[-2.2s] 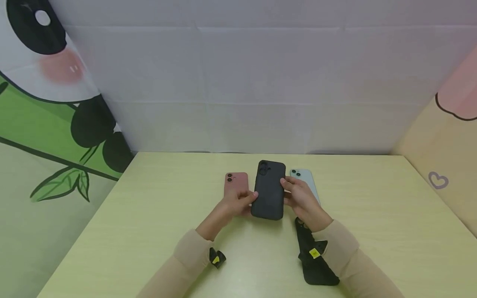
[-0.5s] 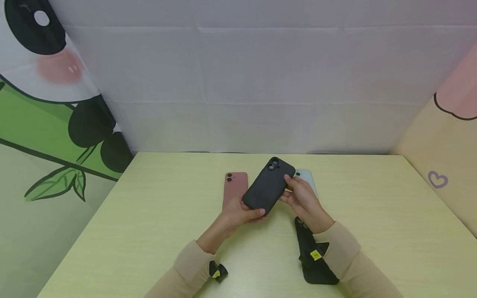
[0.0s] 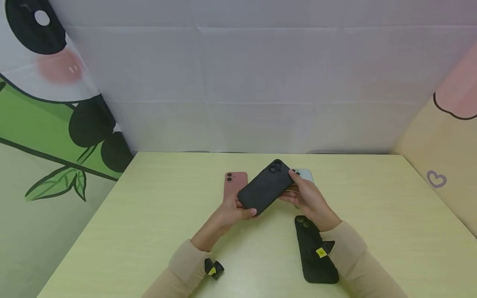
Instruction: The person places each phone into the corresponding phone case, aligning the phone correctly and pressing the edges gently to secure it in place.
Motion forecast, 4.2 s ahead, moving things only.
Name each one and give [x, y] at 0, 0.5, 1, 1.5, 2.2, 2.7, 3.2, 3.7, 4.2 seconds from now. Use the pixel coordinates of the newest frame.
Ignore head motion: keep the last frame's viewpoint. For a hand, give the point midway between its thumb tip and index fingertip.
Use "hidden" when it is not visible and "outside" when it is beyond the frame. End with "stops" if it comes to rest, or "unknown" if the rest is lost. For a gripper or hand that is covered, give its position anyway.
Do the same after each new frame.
phone in a black case: [266, 188] [265, 190] [266, 190] [266, 191] [264, 193] [266, 199] [265, 199] [268, 204] [268, 214]
left hand: [248, 202] [244, 201] [242, 200] [241, 199] [240, 202] [241, 204] [238, 203] [243, 208] [252, 201]
right hand: [278, 174] [281, 178] [281, 182] [282, 183] [280, 184] [281, 187] [279, 184] [281, 184] [275, 187]

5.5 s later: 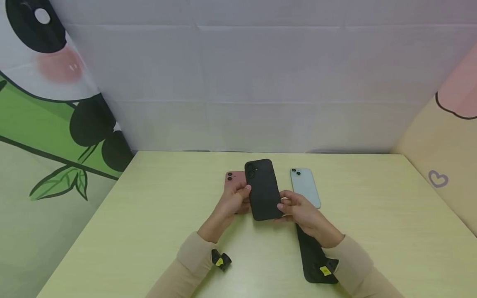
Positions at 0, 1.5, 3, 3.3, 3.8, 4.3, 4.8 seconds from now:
phone in a black case: [264, 190] [267, 199] [272, 193] [267, 203] [268, 215] [268, 214] [272, 200]
left hand: [244, 186] [240, 175] [242, 188] [237, 188] [236, 202] [238, 210] [241, 191]
right hand: [268, 202] [274, 205] [284, 200] [282, 205] [281, 202] [282, 203] [286, 200]

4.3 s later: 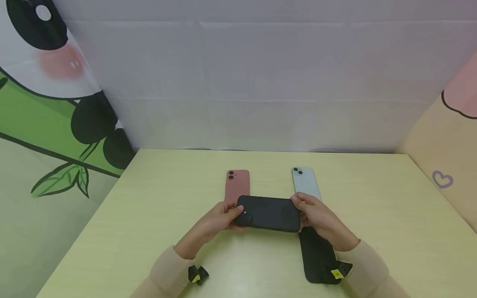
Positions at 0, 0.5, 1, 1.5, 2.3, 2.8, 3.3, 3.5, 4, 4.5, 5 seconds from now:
phone in a black case: [268, 214] [273, 201] [274, 194] [273, 194] stops
left hand: [239, 209] [242, 190] [249, 173] [254, 175] [255, 185] [257, 186] [263, 189] [272, 197] [295, 220] [298, 231] [297, 231]
right hand: [283, 202] [287, 199] [281, 206] [278, 204] [274, 207] [273, 212] [281, 192] [293, 184] [302, 178] [298, 181] [295, 185]

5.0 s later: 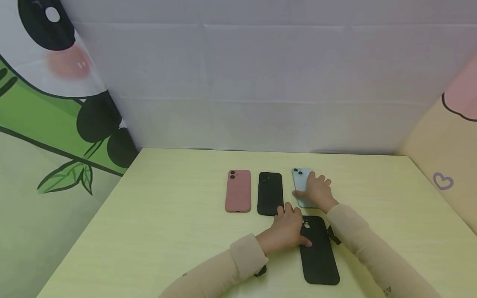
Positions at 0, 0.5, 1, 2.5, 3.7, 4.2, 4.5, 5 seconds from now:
black phone case: [318, 250] [318, 250] [317, 249] [301, 239] [292, 212] [291, 203] [288, 198] [288, 198]
left hand: [297, 230] [296, 228] [293, 223] [286, 215] [272, 192] [269, 184] [267, 181] [267, 181]
right hand: [296, 185] [296, 184] [299, 185] [312, 179] [309, 180] [304, 184] [303, 185] [301, 187]

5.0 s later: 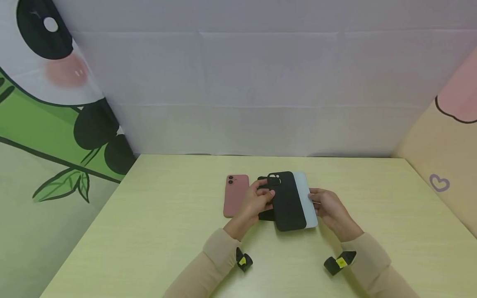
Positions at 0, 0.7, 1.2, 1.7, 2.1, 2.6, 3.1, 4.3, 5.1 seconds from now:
light blue phone: [305, 199] [305, 201] [302, 202] [301, 205] [302, 209] hidden hidden hidden hidden
left hand: [265, 185] [265, 189] [264, 190] [264, 191] [264, 191] [265, 192] [266, 191] [269, 206] [268, 204]
right hand: [300, 191] [296, 194] [291, 195] [289, 194] [289, 194] [288, 195] [289, 194] [292, 190] [289, 191]

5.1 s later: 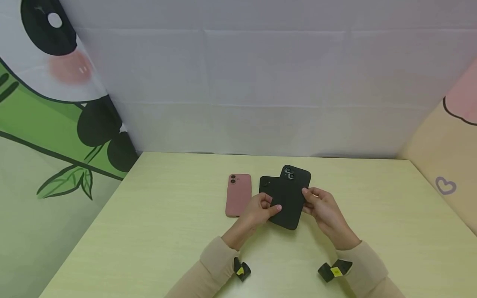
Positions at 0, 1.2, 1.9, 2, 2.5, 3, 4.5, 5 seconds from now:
black phone case: [290, 197] [292, 192] [288, 196] [288, 194] [291, 189] [290, 188] [286, 186] [284, 185]
left hand: [271, 204] [274, 205] [264, 202] [263, 201] [266, 199] [266, 201] [258, 193] [256, 193]
right hand: [293, 191] [298, 186] [301, 186] [301, 187] [304, 185] [303, 185] [300, 188] [296, 189]

